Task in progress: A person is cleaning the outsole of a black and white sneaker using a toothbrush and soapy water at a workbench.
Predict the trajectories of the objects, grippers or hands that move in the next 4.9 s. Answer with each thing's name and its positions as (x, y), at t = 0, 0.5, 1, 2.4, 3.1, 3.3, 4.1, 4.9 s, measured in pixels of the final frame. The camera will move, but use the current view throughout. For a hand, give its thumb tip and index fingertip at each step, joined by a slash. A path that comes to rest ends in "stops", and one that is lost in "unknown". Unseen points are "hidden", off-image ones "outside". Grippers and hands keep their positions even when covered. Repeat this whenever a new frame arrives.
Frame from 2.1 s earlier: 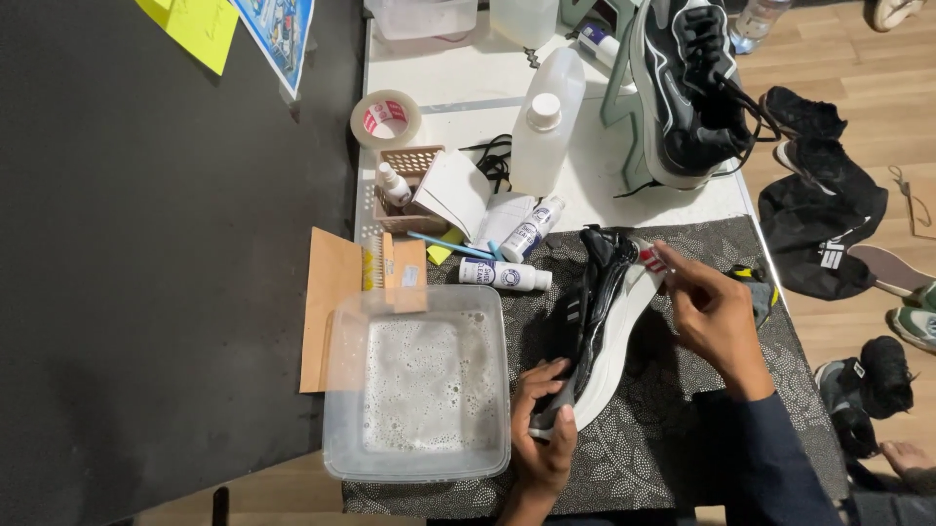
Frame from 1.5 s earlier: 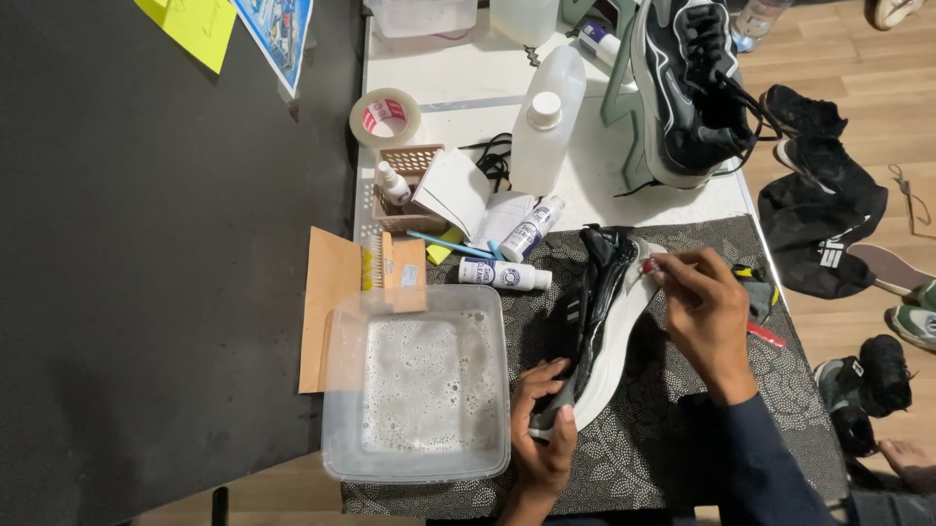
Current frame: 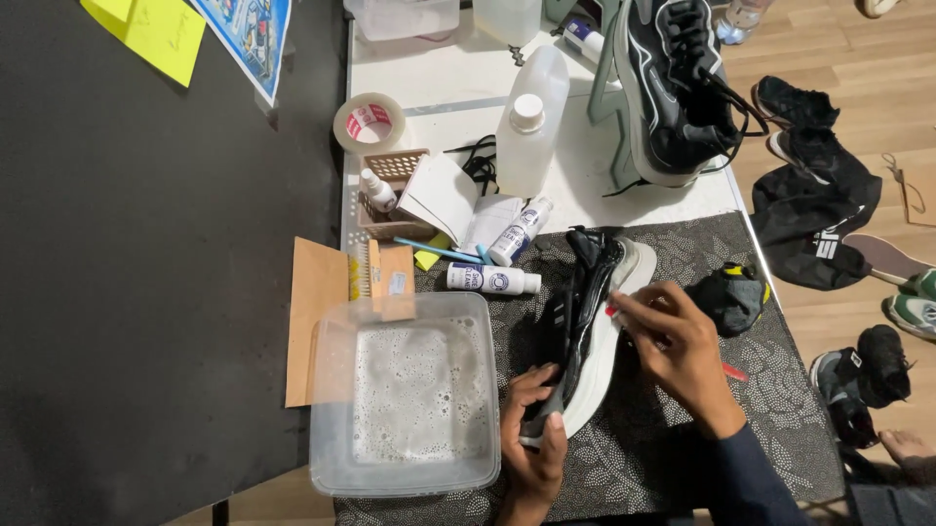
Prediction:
red and clear toothbrush: (670, 340) (692, 295) (701, 334) (675, 320) (681, 318) (654, 358) (649, 417) (682, 289)
right hand: (626, 323)/(612, 292) (646, 263)/(645, 239) (663, 301)/(650, 274) (629, 294)/(624, 267) (636, 297)/(621, 272) (593, 356)/(587, 320) (597, 416)/(570, 394) (653, 262)/(645, 238)

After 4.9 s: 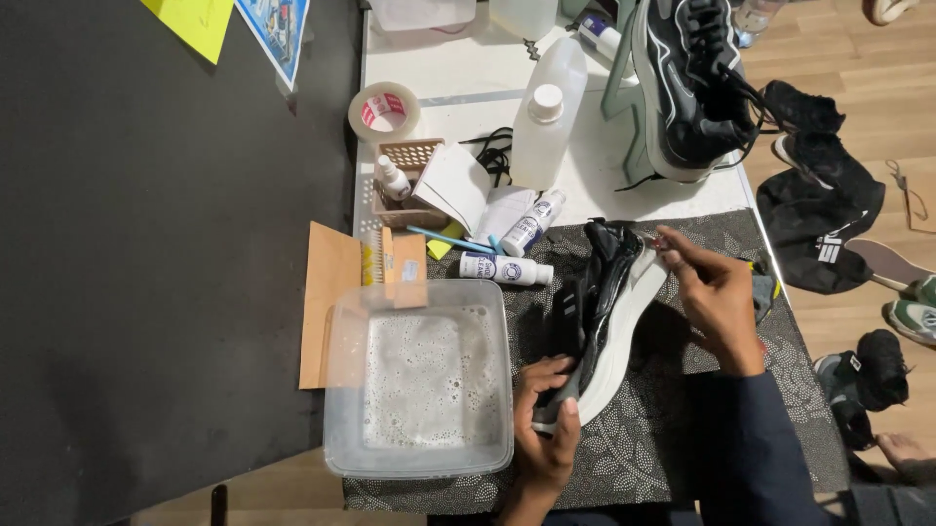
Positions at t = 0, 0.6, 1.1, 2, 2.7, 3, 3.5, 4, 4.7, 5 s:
black and white unlaced sneaker: (603, 321) (603, 319) (595, 317) (603, 319) (606, 322) (608, 321) (605, 316) (599, 312) (588, 302) (595, 303)
red and clear toothbrush: (698, 281) (663, 386) (695, 282) (668, 347) (692, 281) (677, 341) (657, 350) (673, 310) (648, 406) (589, 418)
left hand: (571, 404)/(567, 383) (568, 400)/(567, 383) (562, 402)/(560, 379) (573, 404)/(568, 385) (584, 407)/(576, 389) (580, 403)/(575, 387) (565, 400)/(564, 381) (559, 392)/(555, 377) (543, 376)/(541, 362) (551, 387)/(547, 371)
right hand: (668, 253)/(661, 230) (622, 378)/(602, 354) (670, 264)/(664, 238) (628, 327)/(603, 301) (666, 272)/(667, 241) (635, 326)/(629, 297) (650, 352)/(615, 340) (642, 295)/(630, 273) (631, 416)/(592, 377) (582, 424)/(559, 411)

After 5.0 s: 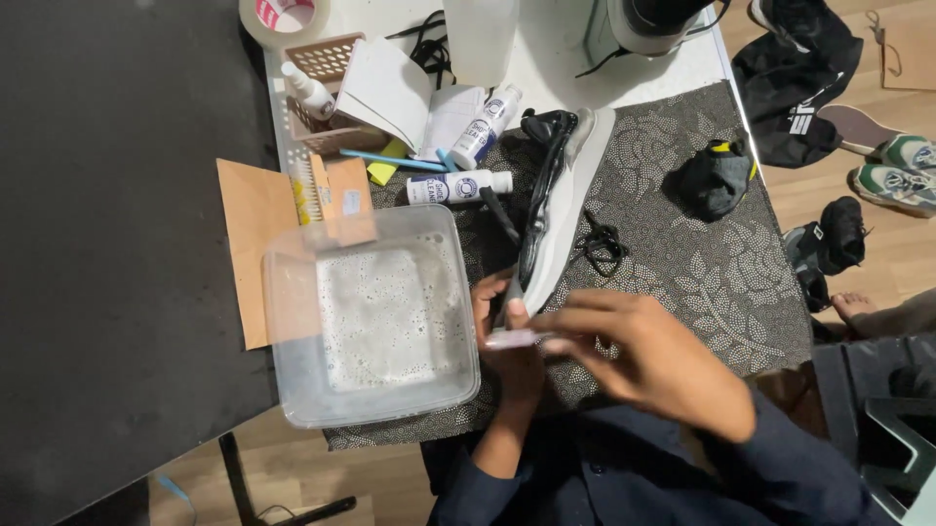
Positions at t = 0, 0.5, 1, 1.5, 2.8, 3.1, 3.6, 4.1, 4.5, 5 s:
red and clear toothbrush: (553, 339) (433, 348) (429, 322) (422, 304) (647, 187) (658, 159) (654, 177) (638, 196) (608, 270) (616, 251)
left hand: (516, 308)/(511, 290) (509, 309)/(518, 283) (512, 285)/(513, 276) (514, 289)/(511, 296) (523, 303)/(513, 286) (532, 307)/(523, 295) (543, 307)/(536, 295) (537, 308)/(531, 299) (531, 306)/(529, 297) (527, 306)/(525, 302)
right hand: (546, 346)/(521, 335) (508, 368)/(424, 342) (439, 335)/(436, 332) (432, 308)/(438, 322) (665, 219)/(644, 177) (673, 182)/(658, 159) (679, 208)/(656, 174) (660, 221)/(632, 190) (640, 290)/(602, 274) (649, 271)/(614, 247)

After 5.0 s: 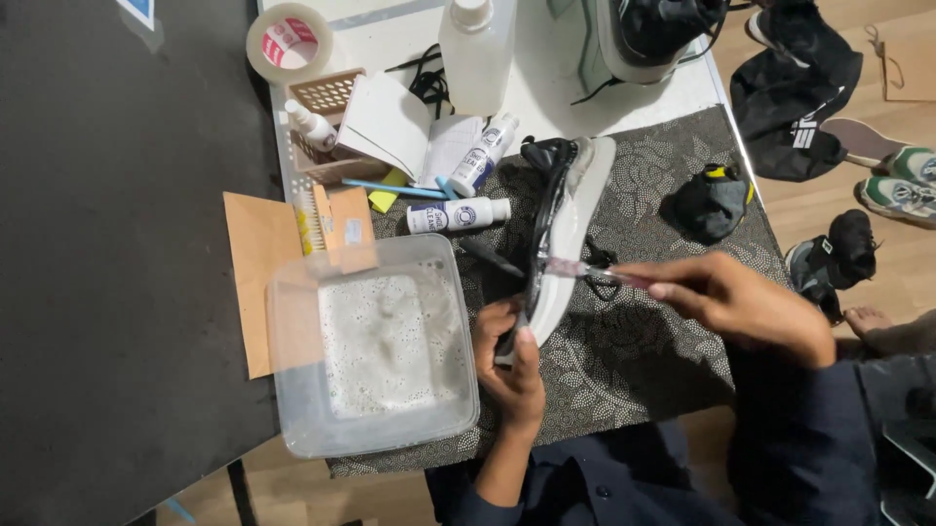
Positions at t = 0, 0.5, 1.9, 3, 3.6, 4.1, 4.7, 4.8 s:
red and clear toothbrush: (614, 276) (666, 168) (656, 168) (601, 299) (594, 330) (620, 243) (631, 201) (606, 227)
left hand: (525, 334)/(525, 328) (543, 335)/(539, 329) (547, 336)/(543, 331) (510, 348)/(530, 327) (502, 344)/(523, 324) (508, 343)/(524, 328) (521, 342)/(534, 327) (524, 342)/(537, 330)
right hand: (647, 297)/(612, 272) (689, 195)/(662, 173) (676, 207)/(644, 151) (675, 331)/(594, 295) (677, 359)/(588, 327) (680, 295)/(622, 235) (667, 245)/(624, 197) (663, 268)/(626, 250)

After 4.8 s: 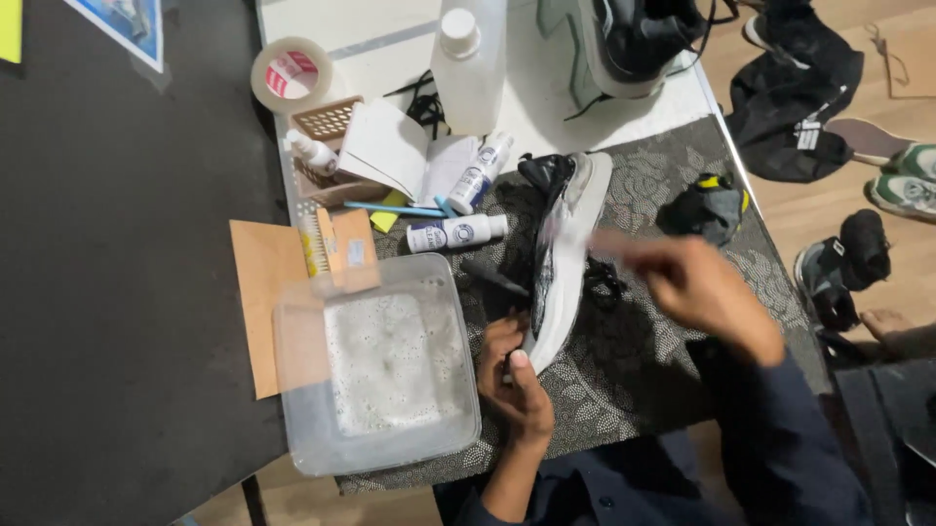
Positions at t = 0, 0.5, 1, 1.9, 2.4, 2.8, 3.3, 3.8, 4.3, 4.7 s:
black and white unlaced sneaker: (559, 259) (568, 263) (584, 270) (630, 253) (617, 249) (634, 275) (638, 274) (634, 283) (628, 285) (642, 274)
red and clear toothbrush: (600, 241) (610, 244) (668, 163) (552, 330) (528, 282) (540, 258) (557, 261) (555, 252) (615, 317) (576, 292)
left hand: (519, 358)/(533, 345) (537, 360)/(547, 347) (561, 361)/(562, 347) (590, 338)/(613, 341) (538, 289)/(536, 267) (537, 297)/(523, 257) (557, 287)/(548, 258) (556, 281)/(547, 245) (616, 345)/(613, 318) (576, 323)/(576, 307)
right hand: (657, 279)/(620, 262) (687, 275)/(638, 269) (704, 205)/(664, 155) (592, 377)/(602, 273) (591, 339)/(604, 243) (671, 379)/(640, 264) (688, 380)/(650, 265) (692, 386)/(642, 292) (690, 384)/(647, 290) (704, 374)/(657, 276)

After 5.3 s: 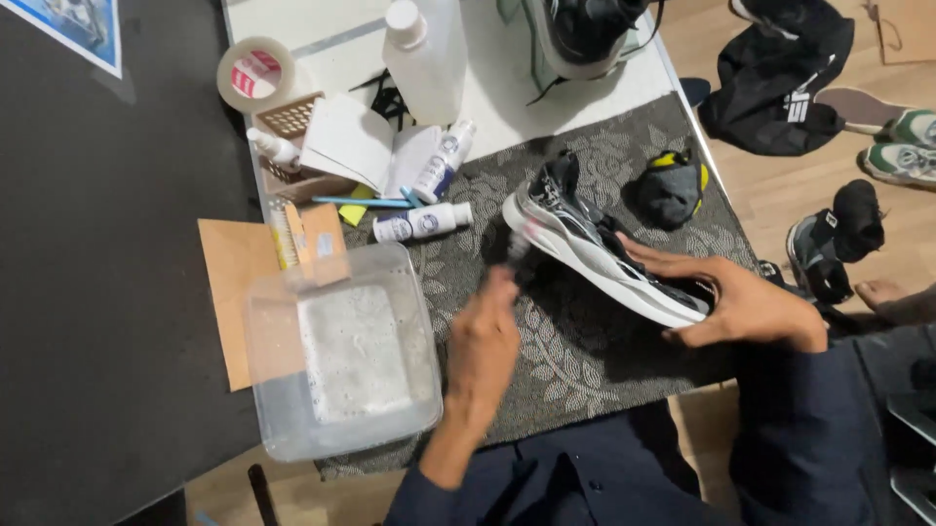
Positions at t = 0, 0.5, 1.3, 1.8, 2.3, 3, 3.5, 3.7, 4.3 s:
black and white unlaced sneaker: (603, 251) (604, 246) (611, 236) (556, 228) (563, 237) (578, 254) (579, 257) stops
red and clear toothbrush: (510, 266) (589, 324) (332, 333) (364, 343) (307, 370) (546, 299) (558, 305) (524, 290) (528, 294)
left hand: (501, 295)/(512, 274) (581, 350)/(583, 317) (321, 356)/(330, 324) (346, 372)/(360, 341) (304, 400)/(304, 357) (541, 327)/(544, 297) (548, 343)/(560, 320) (510, 330)/(536, 317) (520, 328)/(540, 323)
right hand: (664, 344)/(620, 254) (670, 338)/(631, 255) (671, 321)/(649, 242) (616, 313)/(581, 230) (636, 330)/(598, 254) (668, 337)/(621, 279) (667, 336)/(621, 282) (663, 333)/(616, 282) (658, 338)/(613, 286)

